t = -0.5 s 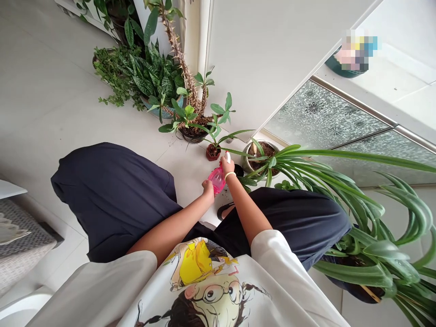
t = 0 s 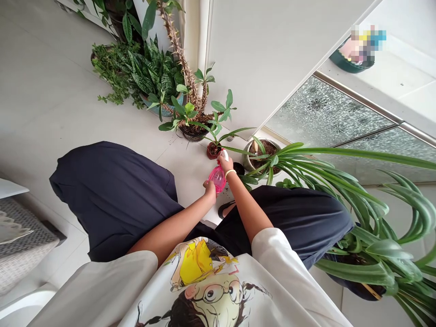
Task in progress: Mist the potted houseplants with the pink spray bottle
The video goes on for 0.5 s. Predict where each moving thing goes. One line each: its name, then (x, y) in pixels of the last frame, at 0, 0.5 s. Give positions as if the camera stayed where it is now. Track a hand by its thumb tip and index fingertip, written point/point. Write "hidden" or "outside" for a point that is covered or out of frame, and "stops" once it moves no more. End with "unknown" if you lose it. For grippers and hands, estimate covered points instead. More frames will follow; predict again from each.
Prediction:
right hand: (218, 157)/(218, 159) (228, 154)/(227, 155)

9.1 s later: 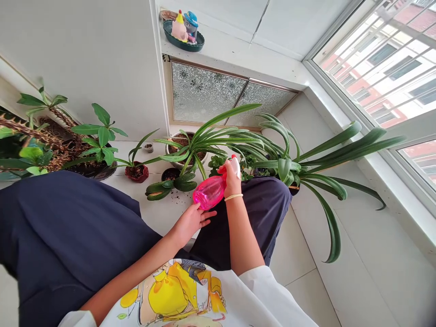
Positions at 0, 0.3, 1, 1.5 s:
pink spray bottle: (210, 193) (207, 194) (200, 193) (208, 187)
left hand: (201, 202)/(210, 201) (200, 203)/(208, 202) (196, 201)/(202, 198) (197, 197)/(203, 189)
right hand: (226, 159)/(227, 160) (216, 160)/(216, 164) (210, 160)/(208, 163) (231, 159)/(225, 161)

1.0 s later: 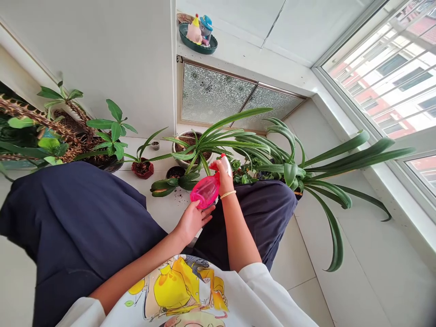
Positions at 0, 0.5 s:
pink spray bottle: (206, 192) (214, 186)
left hand: (201, 200)/(207, 197) (203, 195)/(209, 188)
right hand: (217, 160)/(215, 163) (239, 160)/(233, 162)

